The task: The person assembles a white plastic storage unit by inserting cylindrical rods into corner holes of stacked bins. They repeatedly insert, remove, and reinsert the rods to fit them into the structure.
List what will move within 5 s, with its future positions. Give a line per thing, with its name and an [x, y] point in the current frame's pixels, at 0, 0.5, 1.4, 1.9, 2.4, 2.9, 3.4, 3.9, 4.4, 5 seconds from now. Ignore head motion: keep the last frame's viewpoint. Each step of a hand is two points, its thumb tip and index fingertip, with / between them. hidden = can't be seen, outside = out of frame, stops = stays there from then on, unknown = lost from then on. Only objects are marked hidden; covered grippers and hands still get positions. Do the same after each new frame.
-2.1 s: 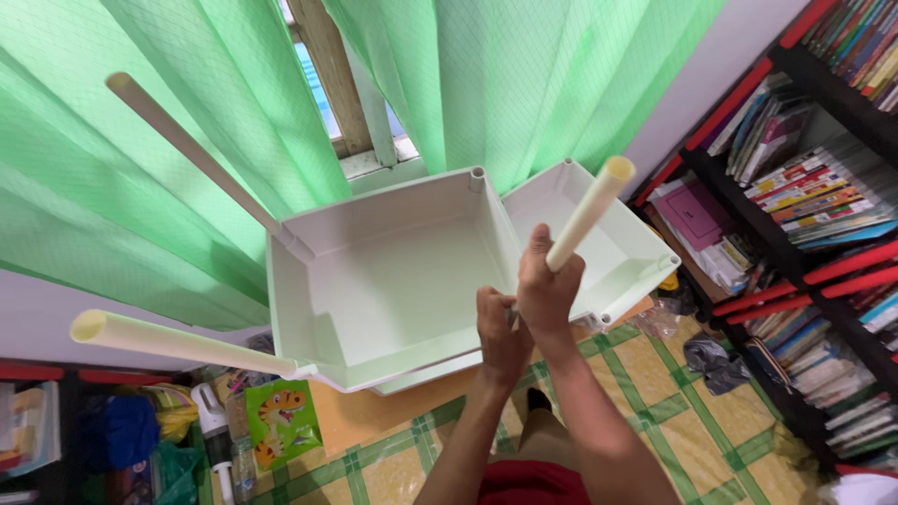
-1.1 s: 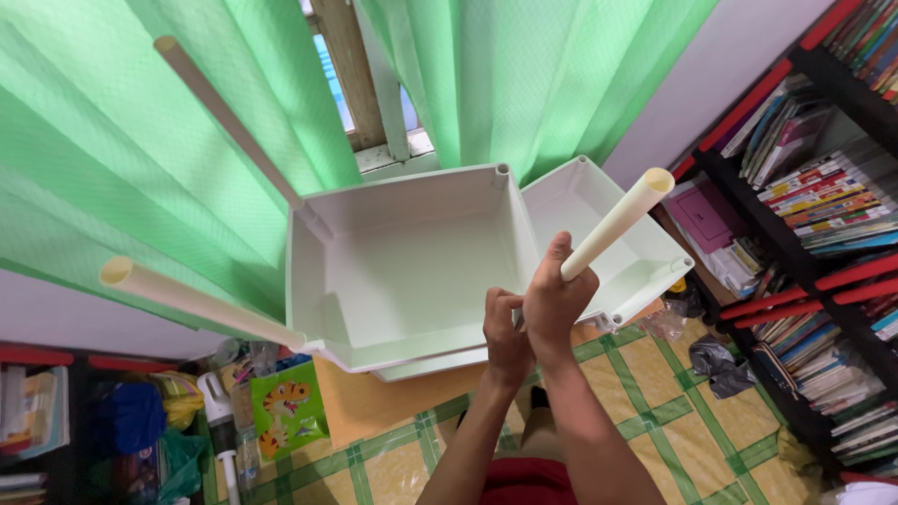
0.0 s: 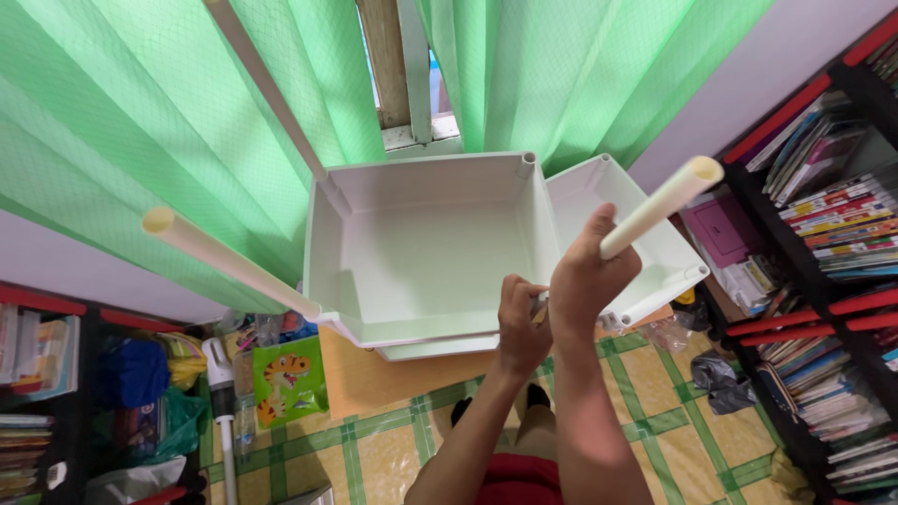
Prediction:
cream plastic rod: [622, 236] [609, 225] [615, 231] [615, 237] [626, 215] [600, 216] [594, 217] [580, 213] [567, 247] [561, 232]
white plastic bin unit with upright rods: [429, 251] [430, 247] [429, 249] [430, 250] [457, 246] [444, 240] [455, 242] stops
left hand: [555, 298]/[541, 288] [558, 296]/[541, 288] [556, 295]/[542, 290] [557, 299]/[540, 297] [600, 289]/[585, 260] [619, 229]/[607, 256] [622, 246]/[605, 249] [621, 251]/[594, 275] [592, 248]/[593, 275] [614, 267]/[584, 281]
right hand: [608, 209]/[582, 258] [578, 207]/[571, 255] [579, 220]/[570, 270] [594, 226]/[575, 265] [594, 268]/[589, 242] [588, 238]/[570, 251] [577, 247]/[567, 246] [564, 253]/[565, 252] [560, 251]/[559, 259] [559, 252]/[559, 251]

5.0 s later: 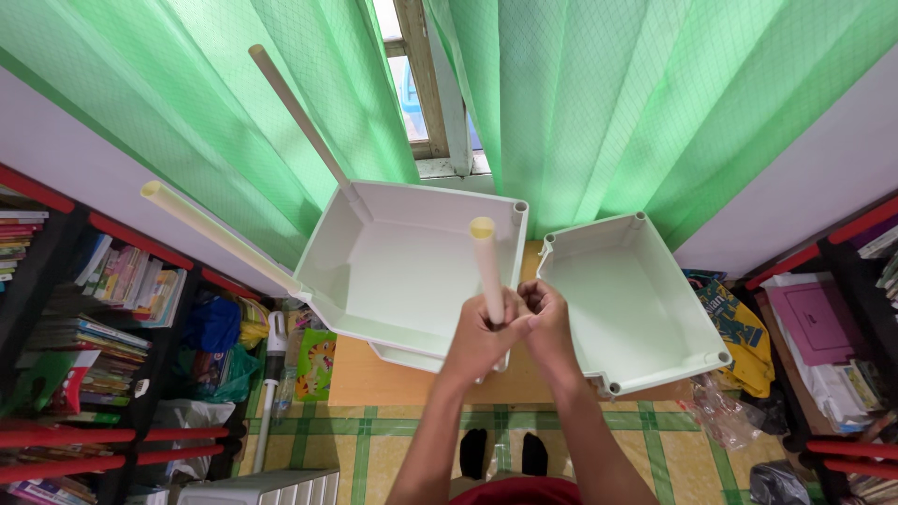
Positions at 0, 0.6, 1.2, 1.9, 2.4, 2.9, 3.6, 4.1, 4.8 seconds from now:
cream plastic rod: [490, 278] [502, 260] [514, 277] [518, 273] [532, 279] [524, 279] [525, 273] [521, 269] [514, 278]
left hand: [533, 321]/[500, 327] [543, 301]/[515, 312] [549, 301]/[517, 318] [547, 310]/[521, 315] [553, 310]/[537, 322] [552, 319]/[525, 293] [549, 312]/[527, 291] [546, 314]/[530, 291] [547, 315]/[517, 280]

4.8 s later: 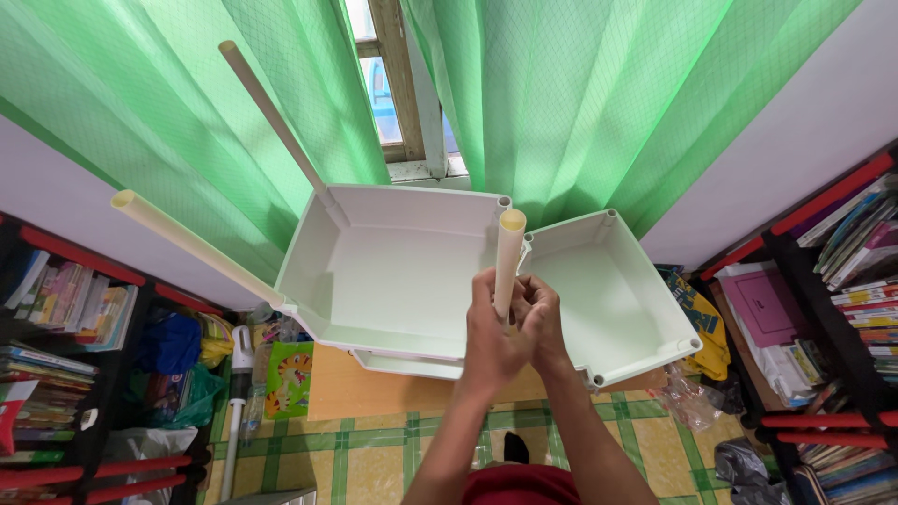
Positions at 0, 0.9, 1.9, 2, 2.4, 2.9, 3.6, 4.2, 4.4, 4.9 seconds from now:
cream plastic rod: [505, 272] [508, 284] [519, 268] [533, 259] [530, 268] [535, 258] [516, 271] [530, 265] [514, 267] [533, 259]
left hand: [540, 307]/[508, 274] [538, 308]/[518, 295] [531, 306]/[534, 298] [538, 309]/[536, 300] [539, 304]/[536, 299] [541, 303]/[527, 300] [532, 308]/[532, 288] [529, 309]/[528, 299] [529, 303]/[524, 294] [534, 306]/[526, 282]
right hand: [507, 283]/[508, 292] [510, 287]/[504, 288] [469, 260]/[491, 287] [510, 228]/[499, 236] [496, 218]/[514, 259] [509, 197]/[534, 239] [463, 277]/[505, 299] [486, 256]/[505, 291] [476, 254]/[487, 290] [501, 227]/[512, 275]

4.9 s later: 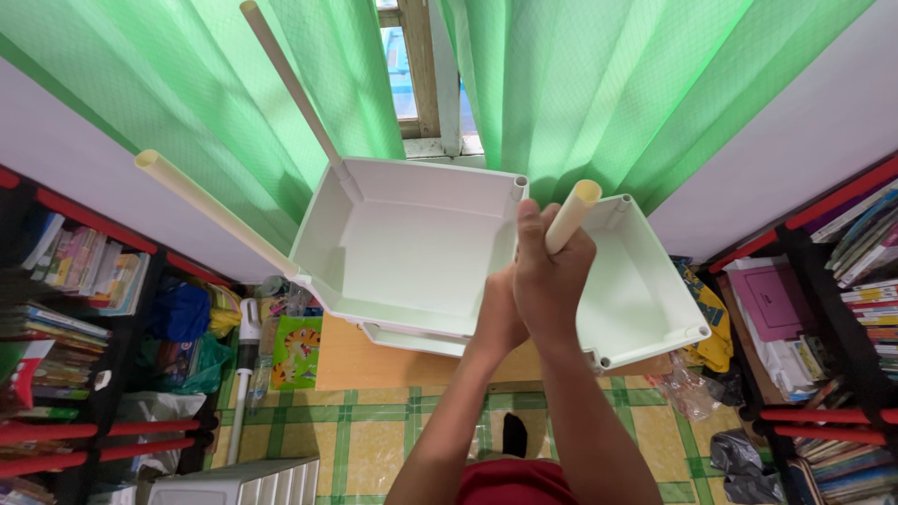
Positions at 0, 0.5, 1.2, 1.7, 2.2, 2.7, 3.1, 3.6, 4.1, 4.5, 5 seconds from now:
cream plastic rod: [554, 240] [544, 230] [533, 241] [530, 233] [533, 237] [542, 237] [541, 244] [534, 247] [541, 253] [543, 240] [537, 241]
left hand: [550, 289]/[542, 265] [542, 287]/[535, 276] [544, 284]/[534, 290] [539, 288]/[538, 281] [537, 287]/[535, 287] [540, 285]/[537, 285] [544, 287]/[541, 290] [541, 288]/[539, 269] [544, 292]/[543, 284] [545, 291]/[541, 294] [547, 292]/[541, 297]
right hand: [528, 205]/[536, 254] [511, 205]/[527, 245] [483, 230]/[523, 259] [483, 222]/[509, 259] [488, 233]/[512, 266] [499, 211]/[524, 251] [493, 232]/[532, 262] [477, 258]/[521, 277] [484, 256]/[531, 274] [494, 225]/[524, 258] [491, 225]/[525, 260]

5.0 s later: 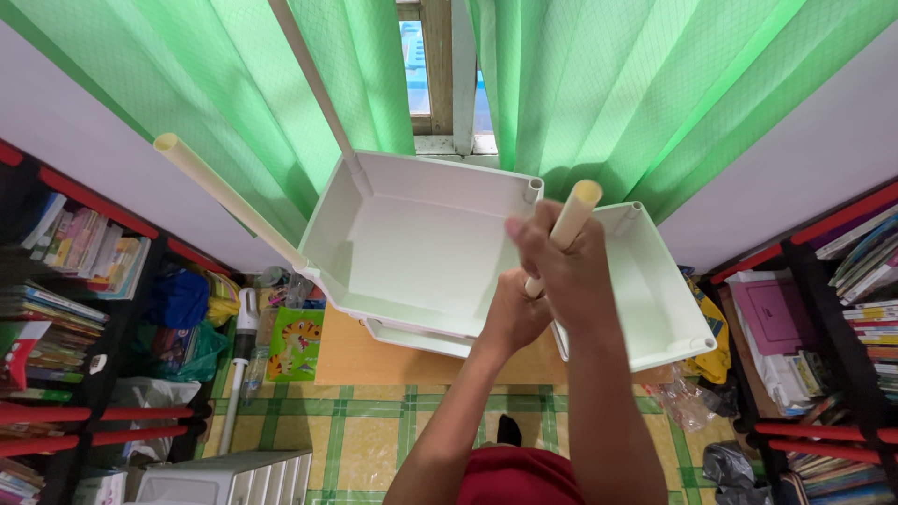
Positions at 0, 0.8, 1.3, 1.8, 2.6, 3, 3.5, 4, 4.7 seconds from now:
cream plastic rod: [560, 240] [577, 243] [578, 252] [579, 240] [589, 235] [576, 244] [594, 243] [591, 244] [568, 245]
right hand: [518, 221]/[551, 259] [535, 229]/[551, 275] [532, 238]/[552, 282] [532, 226]/[552, 266] [593, 151]/[601, 208] [549, 193]/[587, 229] [577, 178]/[596, 232] [551, 216]/[564, 263] [617, 230]/[624, 233]

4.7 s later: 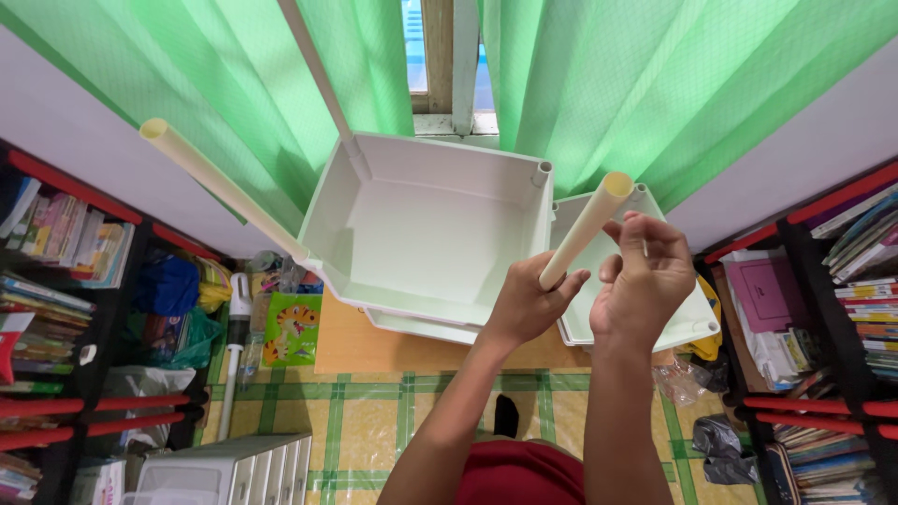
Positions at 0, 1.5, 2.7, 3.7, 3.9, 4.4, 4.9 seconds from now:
left hand: [586, 274]/[564, 280] [582, 281]/[556, 289] [583, 285]/[544, 226] [572, 361]/[577, 357] [563, 377]/[566, 351] [532, 373]/[542, 351] [438, 339]/[449, 379]
right hand: [633, 218]/[640, 222] [624, 243]/[622, 236] [611, 275]/[638, 254] [619, 358]/[586, 335] [598, 356]/[562, 349] [534, 385]/[513, 371] [613, 297]/[589, 333]

